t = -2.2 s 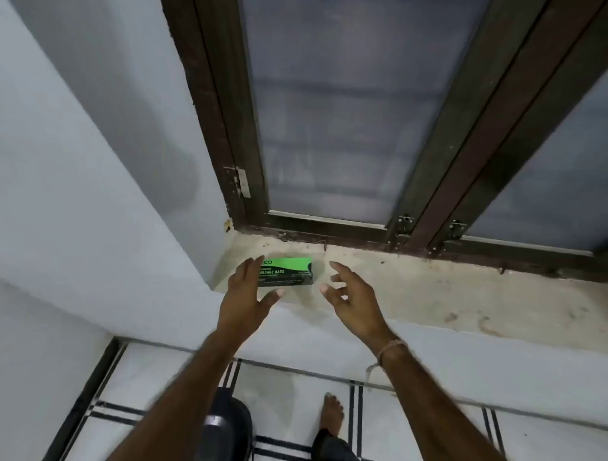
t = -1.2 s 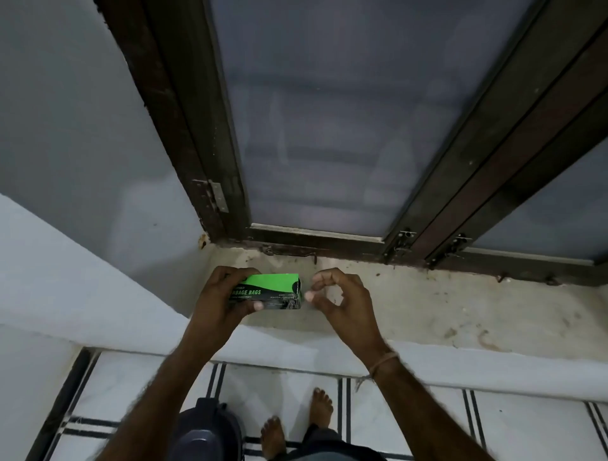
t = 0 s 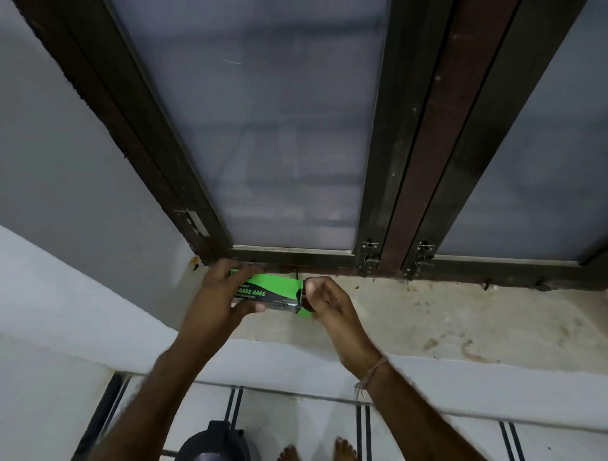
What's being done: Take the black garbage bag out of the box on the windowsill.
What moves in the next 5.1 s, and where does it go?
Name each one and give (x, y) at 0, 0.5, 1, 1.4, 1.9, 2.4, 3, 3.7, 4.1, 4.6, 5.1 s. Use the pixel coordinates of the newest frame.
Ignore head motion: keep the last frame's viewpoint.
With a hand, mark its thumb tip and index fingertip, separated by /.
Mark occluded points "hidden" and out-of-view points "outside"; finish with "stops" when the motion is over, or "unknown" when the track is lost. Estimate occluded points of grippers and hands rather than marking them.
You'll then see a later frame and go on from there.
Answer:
green and black garbage bag box: (266, 291) (248, 289) (253, 302) stops
roll of black garbage bags: (306, 295) (309, 293) (312, 295) (298, 318) (301, 333) (283, 332) (276, 330) (287, 334) stops
left hand: (264, 302)/(261, 270) (242, 309)/(243, 277) (277, 299)/(260, 284) (287, 294)/(292, 285) (301, 295)/(317, 298) (285, 295)/(298, 296) (276, 297)/(290, 298) (278, 297)/(298, 298) (276, 296)/(298, 299) (278, 301)/(299, 301) (275, 301)/(303, 300)
right hand: (308, 285)/(301, 297) (319, 291)/(317, 288) (325, 292)/(322, 297) (294, 289)/(294, 289) (333, 278)/(322, 284) (307, 285)/(313, 305) (319, 283)/(311, 288) (303, 284)/(297, 297) (319, 279)/(307, 288) (315, 287)/(303, 295) (315, 289)/(305, 299)

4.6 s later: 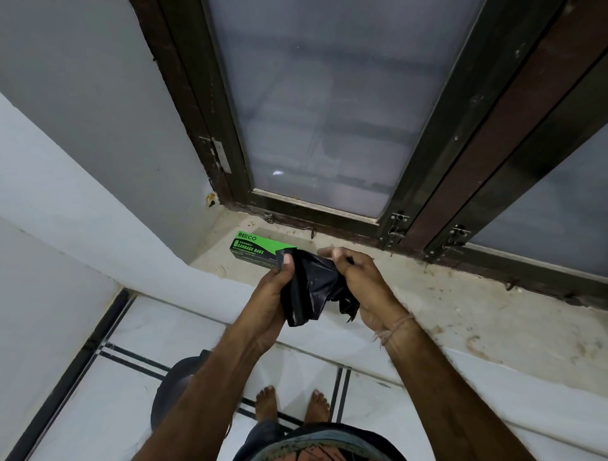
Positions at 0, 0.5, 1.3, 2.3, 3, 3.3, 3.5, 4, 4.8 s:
roll of black garbage bags: (294, 289) (292, 288) (272, 282) (279, 262) (321, 264) (314, 259) (317, 254) (308, 248) hidden
black garbage bag: (331, 282) (330, 279) (315, 285) (304, 323) (346, 311) (346, 286) (344, 285) (325, 292) (332, 304)
left hand: (291, 255)/(312, 260) (289, 254)/(317, 260) (262, 251)/(287, 257) (263, 247)/(269, 240) (268, 260)/(262, 232) (263, 258)/(259, 230) (264, 261)/(260, 231) (275, 264)/(269, 238) (270, 276)/(268, 248)
right hand: (332, 248)/(317, 254) (331, 251)/(319, 259) (332, 243)/(324, 265) (297, 262)/(290, 254) (337, 263)/(333, 258) (329, 259)/(324, 249) (330, 254)/(325, 246) (316, 246)/(316, 245) (327, 259)/(319, 256)

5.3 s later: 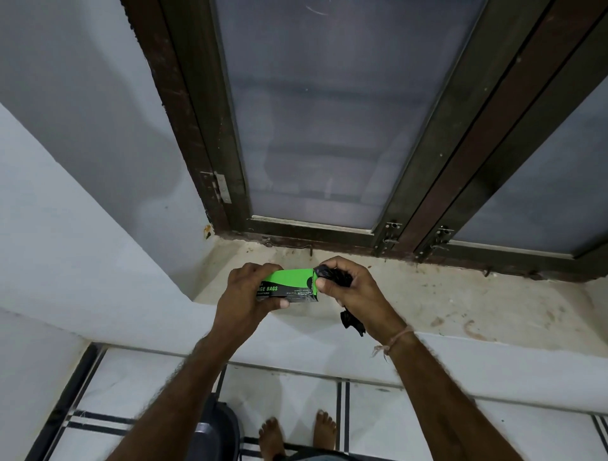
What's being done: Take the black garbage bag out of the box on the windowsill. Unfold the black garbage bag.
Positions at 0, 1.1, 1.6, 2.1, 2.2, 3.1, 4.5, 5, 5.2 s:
black garbage bag: (346, 302) (331, 302) (333, 297) (331, 293) (330, 296) (333, 299) outside outside outside
left hand: (287, 300)/(280, 269) (277, 290)/(270, 264) (282, 291)/(274, 267) (286, 288)/(278, 266) (285, 291)/(278, 267) (279, 290)/(272, 264) outside/(131, 452) outside outside
right hand: (319, 281)/(318, 276) (325, 260)/(310, 276) (310, 277)/(309, 270) (309, 270)/(310, 268) (309, 273)/(312, 271) (327, 260)/(311, 270) (120, 447)/(133, 456) outside outside

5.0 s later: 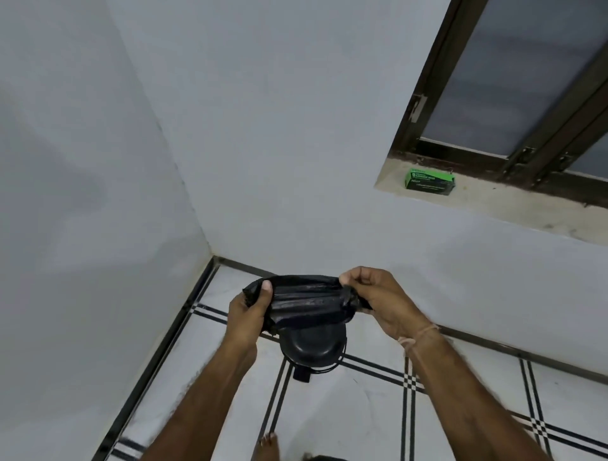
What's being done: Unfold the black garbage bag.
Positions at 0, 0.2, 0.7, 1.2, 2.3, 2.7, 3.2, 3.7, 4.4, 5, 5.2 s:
black garbage bag: (306, 300) (306, 316) (299, 393) (268, 342) (267, 359) (296, 331) (333, 344) (327, 337) (317, 337) (315, 339) (320, 331)
left hand: (273, 281)/(279, 285) (293, 306)/(265, 282) (293, 329)/(301, 341) (251, 305)/(265, 318) (271, 302)/(272, 313) (271, 290)/(284, 298) (300, 299)/(329, 315) (328, 311)/(333, 318) (264, 303)/(296, 318) (241, 298)/(245, 304) (238, 317)/(240, 302)
right hand: (339, 277)/(339, 280) (326, 294)/(327, 300) (330, 329)/(327, 315) (283, 323)/(277, 321) (275, 305)/(272, 309) (336, 287)/(325, 299) (361, 267)/(349, 290) (332, 307)/(331, 314) (369, 314)/(369, 308) (375, 321)/(369, 314) (398, 311)/(395, 309)

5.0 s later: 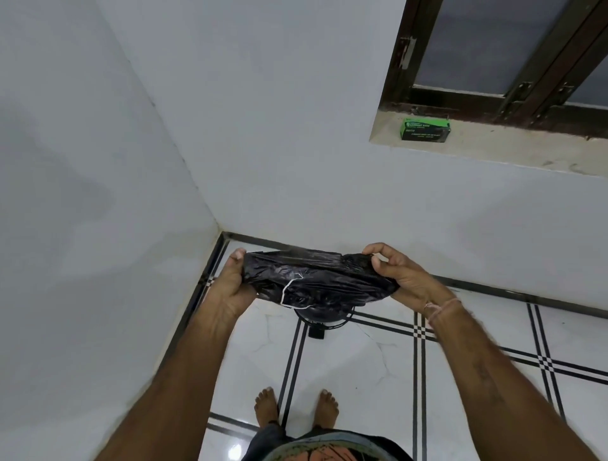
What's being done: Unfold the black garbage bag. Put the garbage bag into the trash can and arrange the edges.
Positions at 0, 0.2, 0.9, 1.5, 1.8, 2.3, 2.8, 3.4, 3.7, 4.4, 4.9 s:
black garbage bag: (316, 278) (322, 273) (311, 277) (328, 262) (328, 266) (303, 261) (282, 260) (292, 251) (302, 234) (316, 274) (322, 287)
left hand: (246, 249)/(250, 253) (246, 268)/(247, 254) (228, 264)/(233, 255) (268, 228)/(282, 223) (275, 235)/(286, 227) (255, 262)/(259, 247) (228, 269)/(230, 255) (223, 227)/(244, 233) (262, 210)/(277, 215) (297, 256)/(302, 258) (295, 278)/(297, 276)
right hand: (371, 258)/(365, 253) (393, 250)/(390, 247) (378, 272)/(377, 274) (381, 212)/(356, 221) (373, 227)/(351, 242) (362, 227)/(343, 243) (376, 235)/(339, 252) (360, 212)/(338, 234) (339, 214)/(324, 227) (357, 264)/(339, 265) (356, 279)/(346, 284)

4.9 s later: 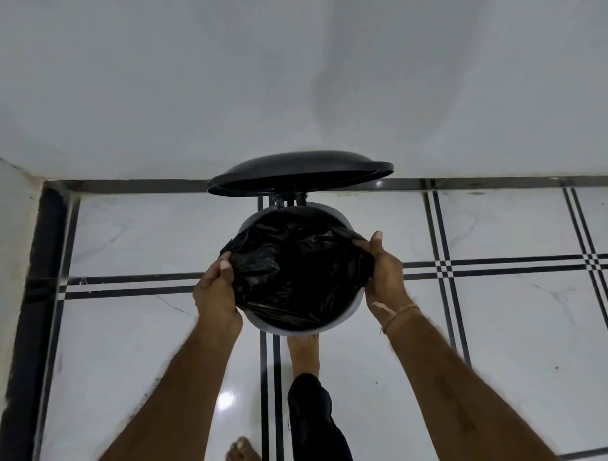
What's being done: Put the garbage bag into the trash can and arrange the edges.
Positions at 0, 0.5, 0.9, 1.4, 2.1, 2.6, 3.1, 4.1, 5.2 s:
black garbage bag: (298, 267) (303, 268) (306, 268) (306, 270) (304, 268) (294, 255) (294, 254) (298, 260) (298, 266)
left hand: (231, 264)/(235, 256) (250, 215)/(239, 208) (268, 226)/(263, 231) (298, 226)/(305, 206) (279, 217)/(279, 233) (261, 202)/(257, 212) (258, 207)/(251, 223) (243, 296)/(245, 300) (261, 323)/(262, 324)
right hand: (373, 233)/(349, 245) (351, 235)/(340, 238) (359, 226)/(348, 229) (336, 242)/(327, 242) (354, 219)/(356, 232) (336, 196)/(337, 210) (338, 210)/(344, 224) (365, 274)/(368, 279) (341, 314)/(337, 316)

